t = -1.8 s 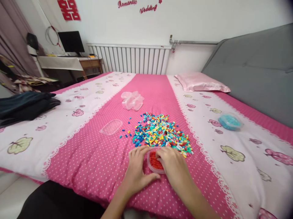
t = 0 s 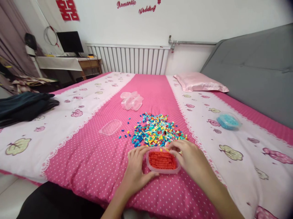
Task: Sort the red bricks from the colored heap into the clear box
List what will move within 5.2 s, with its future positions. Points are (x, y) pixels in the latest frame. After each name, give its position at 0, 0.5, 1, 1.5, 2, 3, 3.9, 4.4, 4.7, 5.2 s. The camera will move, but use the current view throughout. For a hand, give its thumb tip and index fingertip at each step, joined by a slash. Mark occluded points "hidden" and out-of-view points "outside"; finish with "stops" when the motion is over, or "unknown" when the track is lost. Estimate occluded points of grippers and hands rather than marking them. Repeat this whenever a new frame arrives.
left hand: (159, 172)/(151, 150) (152, 164)/(150, 148) (151, 162)/(149, 148) (150, 162)/(150, 148) (150, 162)/(149, 148) (151, 162)/(148, 147) (151, 162)/(149, 148) (150, 162)/(149, 148) (151, 163)/(149, 148) (151, 165)/(150, 150)
right hand: (173, 150)/(168, 151) (191, 135)/(187, 133) (181, 138)/(182, 129) (182, 137)/(178, 131) (182, 135)/(177, 133) (183, 139)/(177, 134) (181, 136)/(177, 133) (179, 135)/(181, 136) stops

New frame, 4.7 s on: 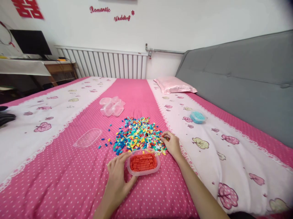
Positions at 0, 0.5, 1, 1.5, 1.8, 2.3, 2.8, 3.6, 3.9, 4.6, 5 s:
small red brick: (161, 136) (161, 135) (149, 142) (143, 158) (142, 162) (142, 162) (141, 162) hidden hidden hidden hidden
left hand: (134, 171)/(131, 155) (134, 172)/(131, 157) (135, 173)/(133, 158) (135, 173)/(133, 158) (135, 174)/(133, 159) (135, 174)/(133, 159) (135, 174)/(133, 159) (135, 174)/(133, 159) (135, 174)/(134, 159) (134, 174)/(133, 159) (140, 180)/(130, 159)
right hand: (160, 136)/(161, 137) (160, 135)/(162, 137) (149, 143)/(149, 142) (147, 160)/(142, 162) (146, 161)/(141, 163) (146, 162)/(141, 161) (145, 162)/(141, 162) (143, 162)/(139, 162) (142, 162)/(139, 163) (146, 156)/(143, 159) (158, 139)/(154, 141)

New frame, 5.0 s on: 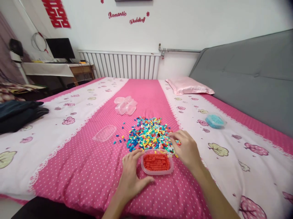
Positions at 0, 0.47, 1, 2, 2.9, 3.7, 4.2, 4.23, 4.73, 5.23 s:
small red brick: hidden hidden hidden (156, 149) (158, 158) (158, 159) (158, 159) (158, 159) hidden hidden
left hand: (153, 176)/(143, 155) (142, 128)/(142, 127) unknown
right hand: (172, 140)/(168, 140) (177, 140)/(173, 138) (178, 138)/(174, 137) (158, 149)/(156, 150) (162, 157)/(161, 161) (162, 157)/(160, 161) (161, 157)/(159, 161) (161, 157)/(159, 160) (165, 154)/(162, 156) (173, 138)/(172, 136)

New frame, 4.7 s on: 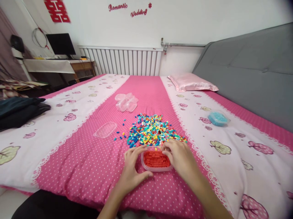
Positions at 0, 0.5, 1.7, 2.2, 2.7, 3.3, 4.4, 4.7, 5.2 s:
small red brick: hidden hidden hidden (155, 137) (162, 153) (160, 154) (159, 154) (160, 154) hidden
left hand: (154, 174)/(147, 149) (132, 147)/(133, 141) unknown
right hand: (165, 151)/(162, 153) (173, 135)/(173, 134) (175, 135)/(175, 130) (175, 132)/(171, 131) (167, 153)/(163, 154) (167, 153)/(163, 156) (167, 152)/(162, 156) (166, 153)/(162, 156) (166, 150)/(163, 154)

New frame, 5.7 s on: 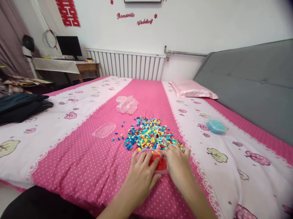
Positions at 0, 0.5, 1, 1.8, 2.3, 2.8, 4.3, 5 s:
left hand: (161, 174)/(161, 159) (155, 170)/(153, 157) (133, 150)/(135, 147) (136, 127)/(135, 124) (142, 129)/(140, 125) unknown
right hand: (164, 153)/(160, 157) (165, 154)/(159, 158) (171, 149)/(166, 147) (174, 141)/(171, 139) (173, 141)/(169, 139) (173, 141)/(169, 139) (166, 155)/(158, 153) (164, 158)/(156, 154)

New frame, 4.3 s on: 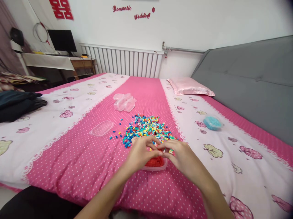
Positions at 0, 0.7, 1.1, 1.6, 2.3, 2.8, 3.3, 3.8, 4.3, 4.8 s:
small red brick: (163, 151) (159, 153) (162, 157) (161, 157) (161, 157) hidden hidden hidden hidden hidden
left hand: (162, 154)/(162, 147) (157, 151)/(156, 141) (138, 141)/(142, 142) (132, 147)/(137, 147) (133, 148)/(138, 149) (133, 148)/(138, 149) (133, 148)/(138, 149) (130, 148)/(134, 148) (138, 125)/(138, 124) (146, 123)/(146, 118)
right hand: (163, 152)/(156, 150) (162, 155)/(154, 152) (165, 158)/(161, 155) (164, 159)/(161, 157) (164, 157)/(161, 156) (164, 155)/(161, 155) (165, 154)/(161, 157) (171, 136)/(169, 135) stops

